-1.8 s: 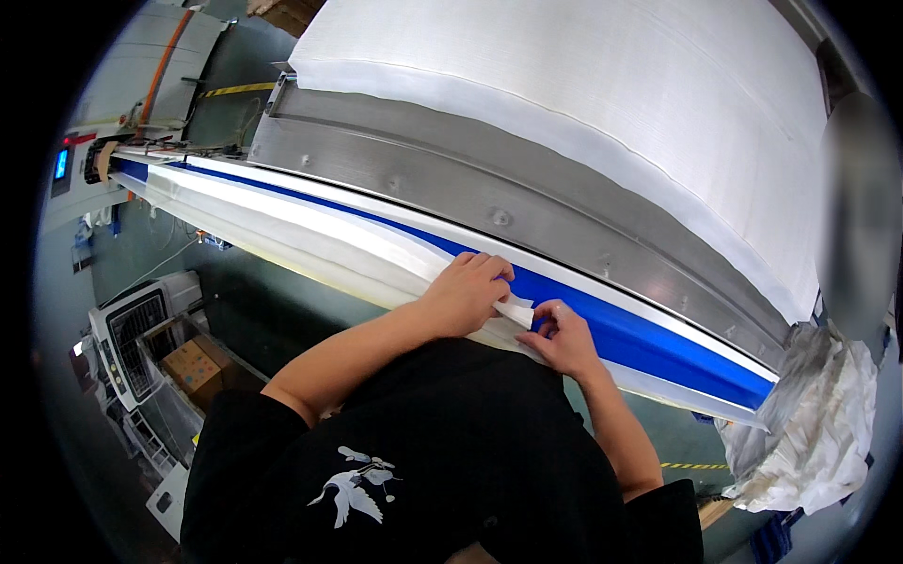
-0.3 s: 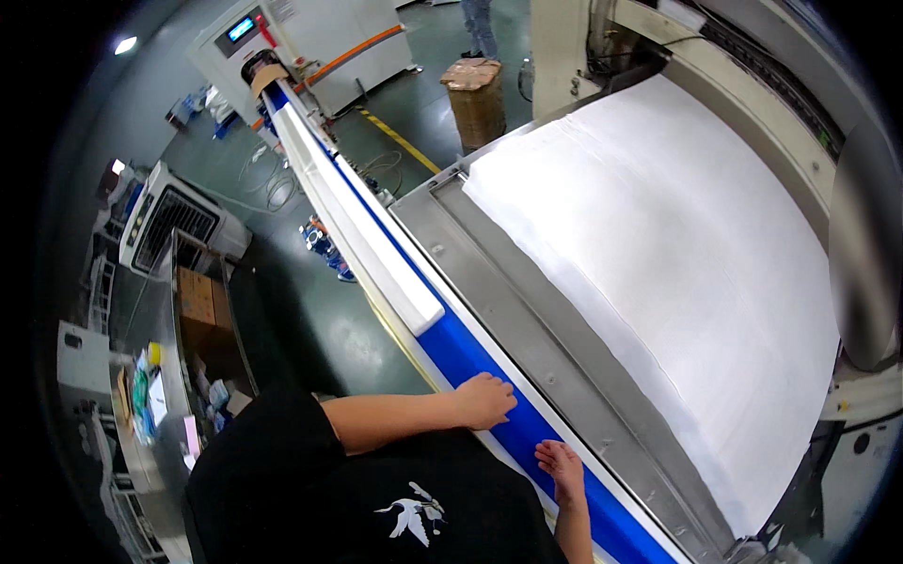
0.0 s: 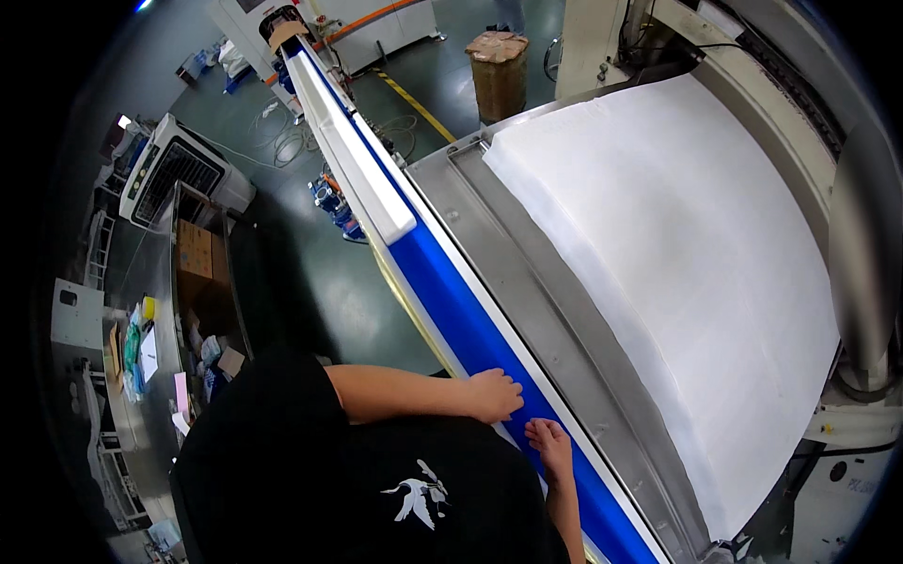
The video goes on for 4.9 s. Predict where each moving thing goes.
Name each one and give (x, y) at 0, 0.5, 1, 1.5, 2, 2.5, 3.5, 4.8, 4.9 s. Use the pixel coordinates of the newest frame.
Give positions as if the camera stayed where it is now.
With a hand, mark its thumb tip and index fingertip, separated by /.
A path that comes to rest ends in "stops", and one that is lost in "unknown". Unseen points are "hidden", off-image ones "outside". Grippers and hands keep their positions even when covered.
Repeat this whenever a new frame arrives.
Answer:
bundle of folded white sheets: hidden hidden hidden hidden hidden hidden (556, 224) (613, 333) (616, 349)
left hand: (504, 420)/(509, 406) (505, 419)/(508, 405) (515, 403)/(516, 388) (509, 230)/(513, 212) (508, 232)/(515, 212) (506, 223)/(514, 201) (497, 171)/(504, 153) (483, 154)/(490, 159) (466, 146)/(474, 150)
right hand: (538, 420)/(531, 421) (529, 420)/(525, 422) (538, 412)/(534, 415) (557, 288)/(561, 292) (533, 156)/(538, 162) (537, 157)/(541, 162) (541, 156)/(544, 161) (711, 463)/(698, 477) (714, 476)/(700, 493)

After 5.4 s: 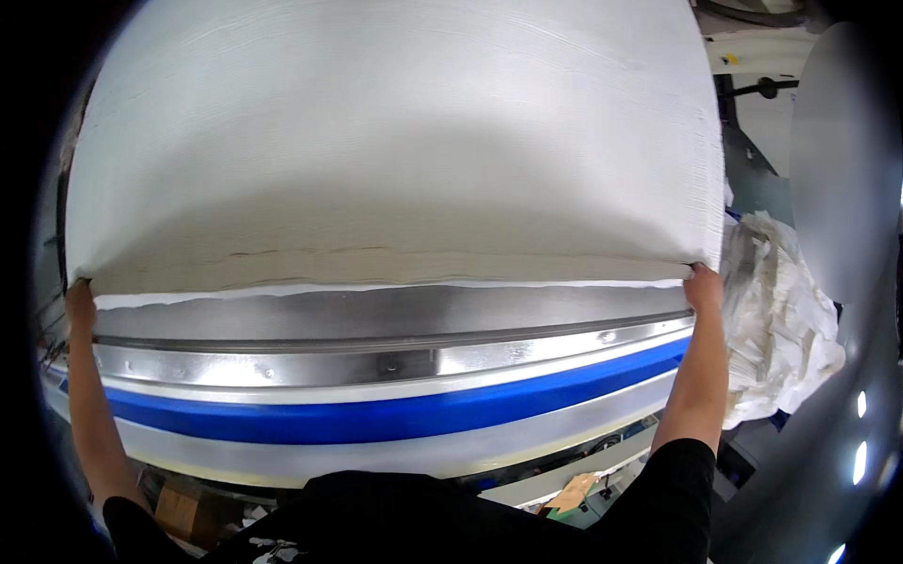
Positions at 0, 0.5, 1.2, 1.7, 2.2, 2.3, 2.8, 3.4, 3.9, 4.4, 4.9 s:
bundle of folded white sheets: (388, 268) (271, 295) (337, 424) (296, 419) (318, 415) (318, 415) (318, 415) (318, 415) (318, 415) (318, 415) hidden
bundle of folded white sheets: hidden hidden hidden hidden hidden hidden hidden hidden hidden (191, 245) (269, 257)
left hand: (82, 290)/(85, 282) (63, 320)/(68, 301) (136, 407)/(137, 402) (109, 378)/(104, 369) (132, 348)/(128, 338) (133, 343)/(125, 331) (138, 307)/(129, 294) (143, 306)/(130, 292) (103, 270)/(85, 256) (110, 291)/(97, 279) (103, 288)/(110, 258)
right hand: (691, 278)/(692, 268) (746, 307)/(744, 289) (687, 384)/(689, 382) (669, 381)/(672, 372) (631, 392)/(637, 384) (623, 377)/(631, 374) (265, 289)/(281, 281) (101, 230)/(108, 222) (102, 222)/(109, 215) (100, 260)/(111, 250) (547, 238)/(560, 254)

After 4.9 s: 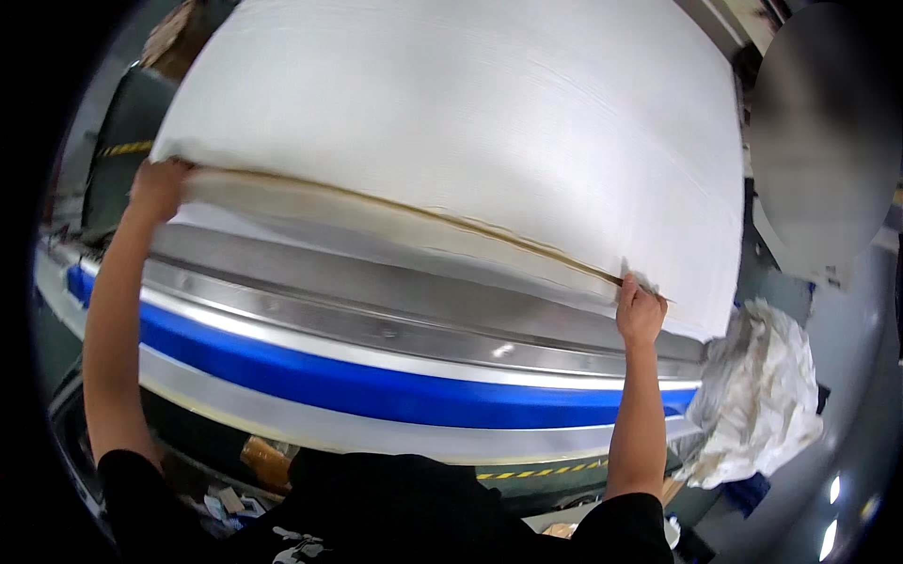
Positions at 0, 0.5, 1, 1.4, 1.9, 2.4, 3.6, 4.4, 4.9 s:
bundle of folded white sheets: (416, 233) (509, 279) (505, 265) (472, 344) (420, 404) (361, 408) stops
left hand: (167, 195)/(188, 168) (141, 176)/(148, 169) (144, 180)/(154, 173) (102, 252)/(114, 240) (150, 348)/(151, 343) (111, 307)/(113, 307) (227, 256)/(219, 233) (238, 230)/(226, 207) (239, 232)/(225, 206)
right hand: (628, 277)/(626, 292) (699, 328)/(700, 329) (722, 353)/(719, 340) (732, 389)/(731, 376) (682, 418)/(681, 416) (678, 418)/(679, 418) (635, 382)/(641, 374) (218, 141)/(229, 135) (208, 126)/(218, 123)

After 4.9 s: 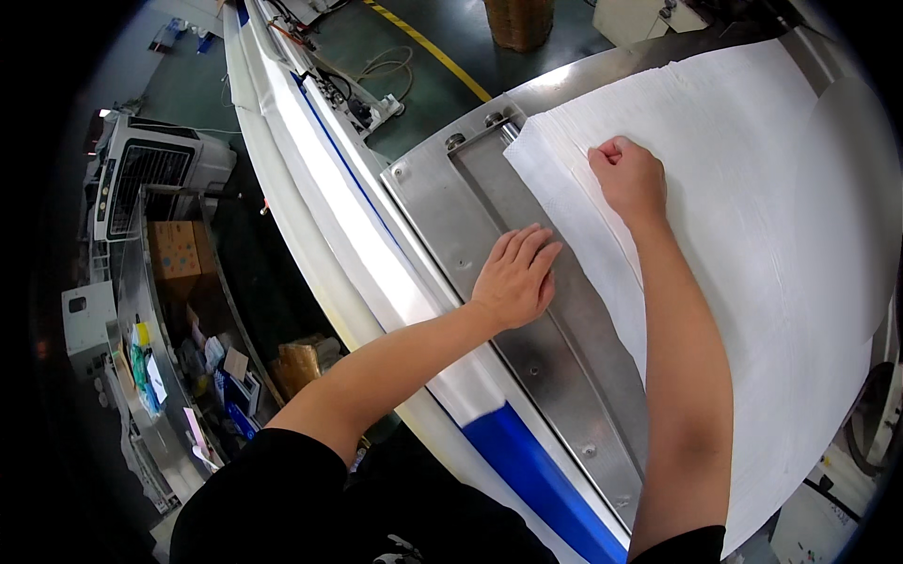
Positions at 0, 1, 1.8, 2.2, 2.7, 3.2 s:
bundle of folded white sheets: hidden (620, 275) (627, 342) (666, 432) (660, 453) (692, 464)
left hand: (546, 273)/(559, 244) (547, 173)/(563, 153) (487, 163)/(522, 146) (475, 119)/(492, 118) (437, 80)/(442, 82) (466, 94)/(481, 92)
right hand: (598, 154)/(604, 160) (603, 154)/(610, 161) (681, 412)/(676, 414) (714, 523)/(701, 528) (691, 556)/(697, 550) outside

